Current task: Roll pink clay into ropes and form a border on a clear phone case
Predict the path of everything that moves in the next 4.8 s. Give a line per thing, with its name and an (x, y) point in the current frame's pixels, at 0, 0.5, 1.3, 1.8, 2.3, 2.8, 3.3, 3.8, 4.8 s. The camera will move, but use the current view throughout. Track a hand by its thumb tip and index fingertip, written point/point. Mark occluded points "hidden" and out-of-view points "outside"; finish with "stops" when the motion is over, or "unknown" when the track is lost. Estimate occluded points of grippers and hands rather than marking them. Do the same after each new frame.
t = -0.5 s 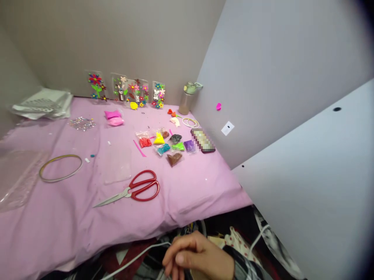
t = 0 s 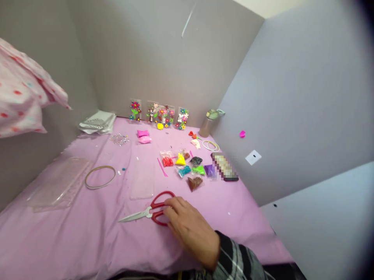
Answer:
red-handled scissors: (151, 212) (161, 211) stops
piece of pink clay: hidden (98, 189) hidden hidden hidden hidden hidden (147, 168) (142, 167)
right hand: (166, 222)/(160, 218) (165, 185)/(163, 186) (152, 165)/(146, 161) (120, 181)/(126, 149) (119, 165)/(135, 131) (92, 196)/(114, 140) (125, 164)/(134, 140) (149, 161)/(150, 149) (139, 170)/(144, 166)

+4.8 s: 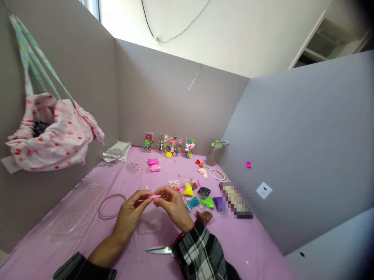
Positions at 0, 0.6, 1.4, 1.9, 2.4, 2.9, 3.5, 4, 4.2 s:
piece of pink clay: (154, 197) (154, 199) (157, 198) (155, 196) (151, 199) (151, 198) (154, 196) (147, 202) hidden
left hand: (155, 197)/(154, 197) (156, 201)/(154, 196) (155, 199)/(154, 196) (154, 199)/(153, 196) (154, 200)/(154, 196) (154, 199)/(153, 198) (154, 199)/(152, 195) (149, 190)/(157, 185) (145, 188)/(158, 183)
right hand: (152, 199)/(156, 196) (154, 195)/(155, 198) (153, 199)/(157, 198) (154, 198)/(157, 197) (155, 195)/(156, 198) (155, 194)/(156, 199) (153, 199)/(157, 197) (158, 181)/(156, 173) (140, 183)/(145, 163)

